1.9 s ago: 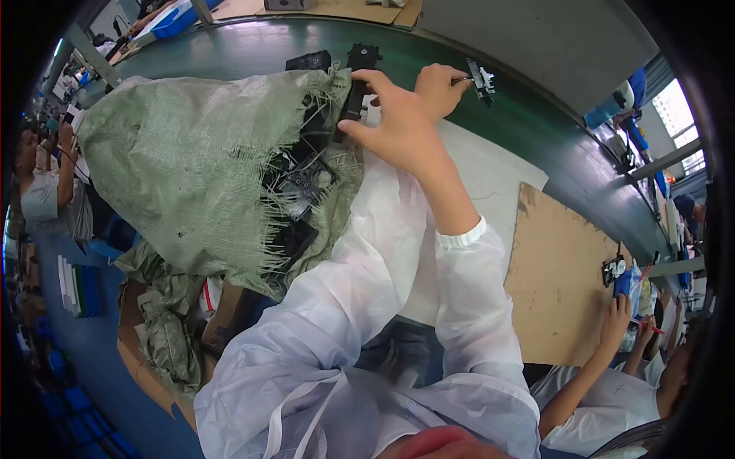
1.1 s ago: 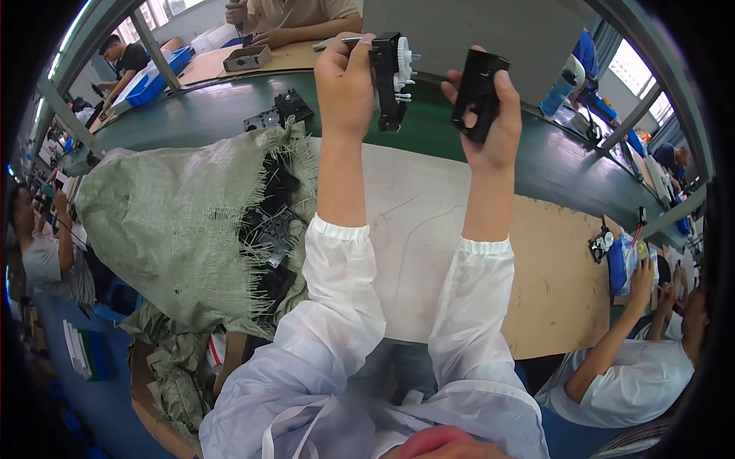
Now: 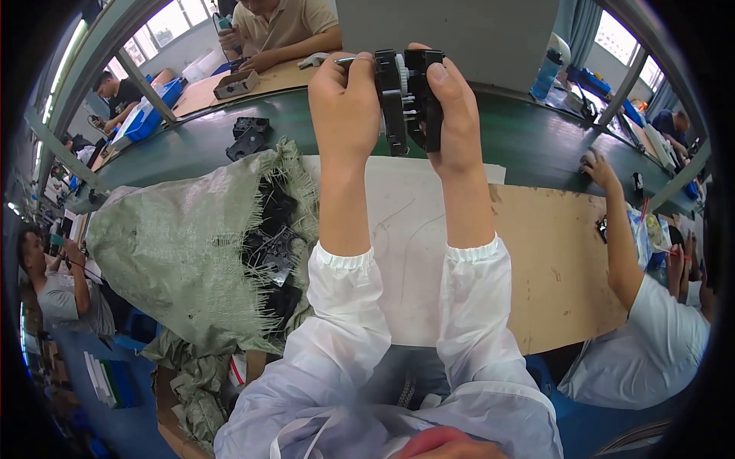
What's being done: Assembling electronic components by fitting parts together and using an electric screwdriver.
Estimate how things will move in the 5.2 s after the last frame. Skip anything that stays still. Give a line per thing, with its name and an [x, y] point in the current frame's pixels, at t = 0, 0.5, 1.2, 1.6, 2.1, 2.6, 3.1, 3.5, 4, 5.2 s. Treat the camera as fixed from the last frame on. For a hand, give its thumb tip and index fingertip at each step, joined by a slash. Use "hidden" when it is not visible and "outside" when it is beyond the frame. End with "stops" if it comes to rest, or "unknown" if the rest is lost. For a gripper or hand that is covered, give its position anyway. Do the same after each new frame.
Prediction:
black housing with white gears: [392, 101] [396, 99] [405, 99] [407, 102] [411, 103] [446, 90] [499, 92] [425, 101] [204, 132] [204, 132]
black plastic cover: [426, 99] [428, 97] [433, 97] [428, 102] [426, 103] [453, 94] [503, 95] [428, 100] [203, 130] [203, 130]
black housing with white gears: [588, 162] [588, 162] [588, 162] [588, 162] [588, 162] [588, 162] [588, 162] [588, 162] [588, 162] [397, 88]
left hand: [362, 58]/[373, 68] [365, 58]/[378, 69] [377, 65]/[382, 77] [383, 68]/[386, 81] [393, 68]/[394, 78] [436, 130]/[433, 94] [455, 141]/[456, 119] [411, 118]/[400, 117] [417, 145]/[409, 142] [409, 112]/[409, 111]
right hand: [430, 70]/[407, 53] [433, 69]/[413, 52] [436, 69]/[411, 62] [433, 69]/[404, 67] [436, 67]/[403, 69] [498, 75]/[462, 67] [518, 99]/[489, 90] [543, 98]/[520, 84] [504, 83]/[487, 76] [322, 146]/[341, 105]

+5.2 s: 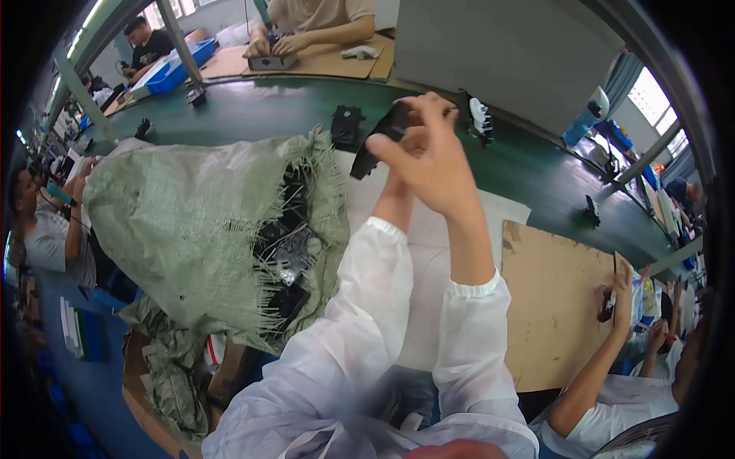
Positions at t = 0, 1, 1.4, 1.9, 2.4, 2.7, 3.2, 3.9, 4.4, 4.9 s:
black housing with white gears: [478, 117] [668, 163] [668, 162] [573, 121] [545, 117] [525, 113] [523, 120] [520, 133] [550, 133] [529, 154]
black plastic cover: [380, 140] [598, 123] [526, 109] [515, 109] [513, 109] [507, 105] [519, 115] [496, 122] [523, 119] [531, 150]
left hand: [457, 134]/[457, 133] [387, 69]/[404, 69] [408, 62]/[425, 80] [397, 62]/[418, 78] [402, 61]/[419, 81] [404, 64]/[415, 85] [417, 68]/[424, 90] [423, 70]/[428, 89] [459, 79]/[463, 85] [492, 162]/[495, 128]
right hand: [374, 150]/[399, 111] [533, 122]/[534, 75] [492, 120]/[488, 62] [494, 117]/[479, 69] [495, 114]/[478, 66] [487, 114]/[478, 66] [492, 115]/[489, 70] [481, 118]/[479, 70] [527, 102]/[507, 65] [534, 132]/[520, 118]

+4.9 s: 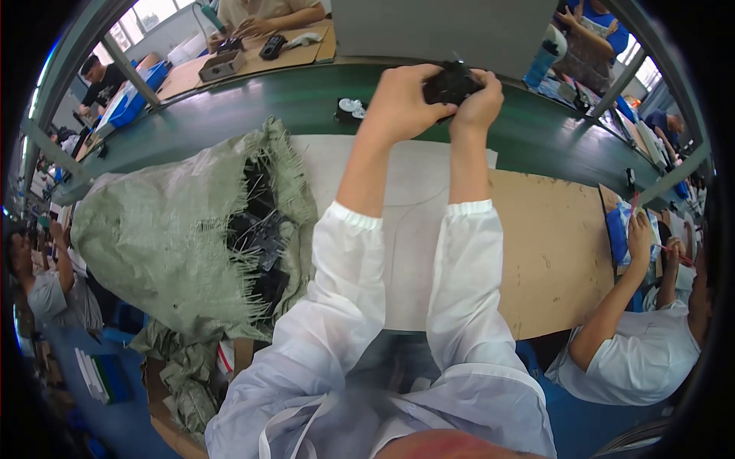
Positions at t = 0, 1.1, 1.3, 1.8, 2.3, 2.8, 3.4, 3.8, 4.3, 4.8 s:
black housing with white gears: [450, 86] [358, 127] stops
black plastic cover: [456, 84] [358, 123] stops
black housing with white gears: [351, 111] [348, 107] [348, 106] [344, 67] [349, 52] [373, 77] [383, 84] stops
black plastic cover: hidden hidden hidden [253, 179] [472, 62] [411, 66] [411, 70] [407, 70] [401, 71] [395, 74]
left hand: [439, 112]/[436, 79] [322, 119]/[315, 109] [337, 113]/[331, 105] [321, 77]/[323, 66] [309, 45]/[312, 28] [323, 50]/[327, 26] [339, 51]/[346, 36] [338, 47]/[352, 35] [330, 39]/[346, 28] [342, 43]/[351, 34]
right hand: [481, 75]/[464, 65] [305, 134]/[306, 126] [281, 246]/[264, 205] [260, 189]/[256, 179] [486, 58]/[478, 43] [437, 45]/[413, 14] [425, 49]/[402, 22] [413, 45]/[397, 16] [405, 46]/[389, 19] [404, 48]/[385, 23]

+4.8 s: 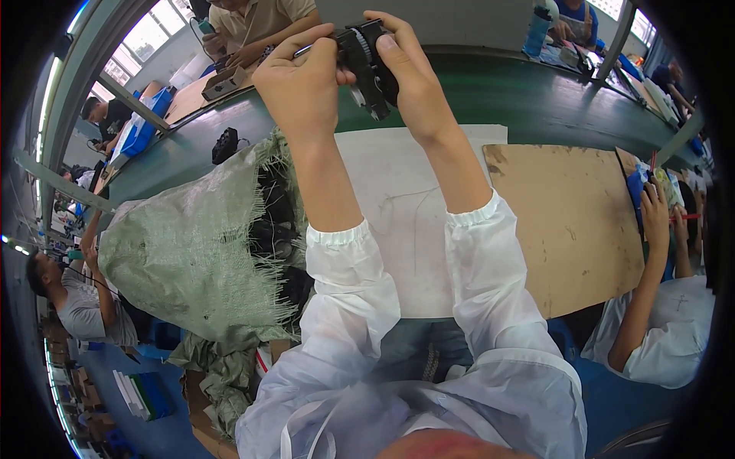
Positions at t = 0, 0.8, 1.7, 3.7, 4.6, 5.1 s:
black housing with white gears: [362, 72] [422, 46] [460, 104] hidden hidden hidden
black plastic cover: [381, 63] [431, 43] [460, 101] hidden hidden hidden
black housing with white gears: [551, 126] [551, 126] [551, 126] [335, 75] [297, 85] [319, 80]
black plastic cover: hidden hidden hidden [299, 134] [386, 61] [369, 66]
left hand: [324, 42]/[332, 33] [436, 78]/[415, 42] [316, 126]/[316, 121] [319, 63]/[325, 61] [264, 47]/[293, 47] [274, 38]/[307, 48]
right hand: [383, 36]/[362, 16] [478, 28]/[442, 13] [491, 87]/[481, 89] [310, 135]/[307, 123] [386, 28]/[364, 15] [359, 38]/[333, 21]

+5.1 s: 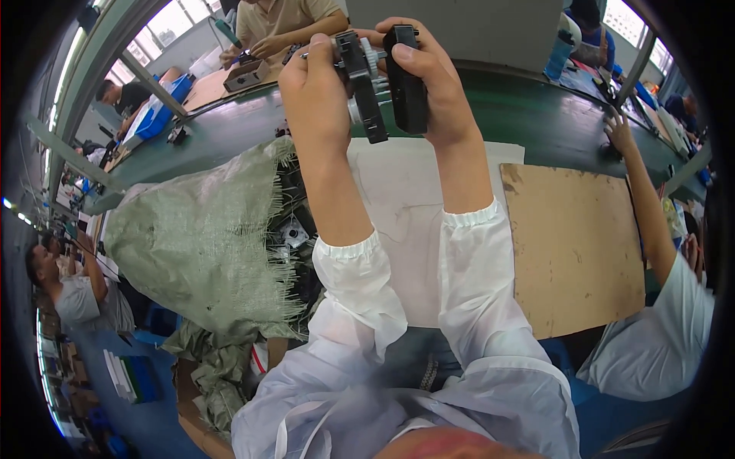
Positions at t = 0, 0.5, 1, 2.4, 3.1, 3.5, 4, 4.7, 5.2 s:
black housing with white gears: [362, 86] [372, 88] [370, 88] [366, 84] [458, 53] [511, 70] [533, 89] [370, 103] [260, 134]
black plastic cover: [405, 78] [408, 82] [402, 81] [394, 82] [464, 58] [494, 72] [529, 88] [372, 100] [259, 132]
black housing with white gears: hidden [546, 123] [546, 123] [546, 123] [546, 123] [546, 123] [479, 112] [446, 110] [417, 100]
left hand: [315, 39]/[345, 52] [320, 39]/[350, 50] [325, 40]/[350, 56] [336, 49]/[356, 70] [415, 83]/[394, 48] [423, 106]/[417, 66] [450, 103]/[454, 67] [368, 110]/[348, 110] [386, 114]/[373, 101]
right hand: [400, 50]/[374, 29] [393, 48]/[368, 25] [393, 51]/[370, 39] [393, 47]/[369, 39] [434, 38]/[424, 27] [479, 41]/[461, 24] [519, 61]/[509, 43] [453, 116]/[460, 93] [421, 116]/[428, 79]

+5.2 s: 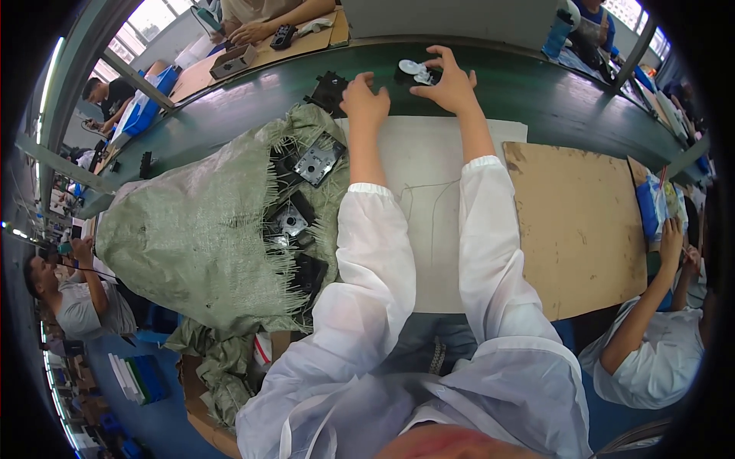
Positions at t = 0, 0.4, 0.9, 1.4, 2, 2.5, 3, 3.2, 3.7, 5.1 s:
black housing with white gears: [418, 75] [401, 45] [390, 59] [382, 68] [328, 44] [368, 42] [394, 44] [399, 45] [379, 44] [415, 35]
black plastic cover: [319, 158] [319, 158] [319, 158] [293, 113] outside [415, 35] [408, 37] [413, 38] [404, 36] [410, 37]
left hand: [383, 90]/[368, 77] [375, 53]/[377, 41] [373, 59]/[383, 55] [364, 59]/[372, 52] [281, 45]/[289, 25] [278, 18]/[311, 19] [301, 5]/[333, 14] [307, 2]/[338, 12] [304, 7]/[334, 15] [321, 6]/[345, 21]
right hand: [420, 92]/[426, 53] [396, 68]/[409, 18] [353, 94]/[330, 64] [306, 140]/[292, 102] [453, 11]/outside [412, 14]/[380, 24] [409, 13]/[384, 37] [412, 12]/[388, 39] [405, 9]/[380, 40] [410, 9]/[389, 46]

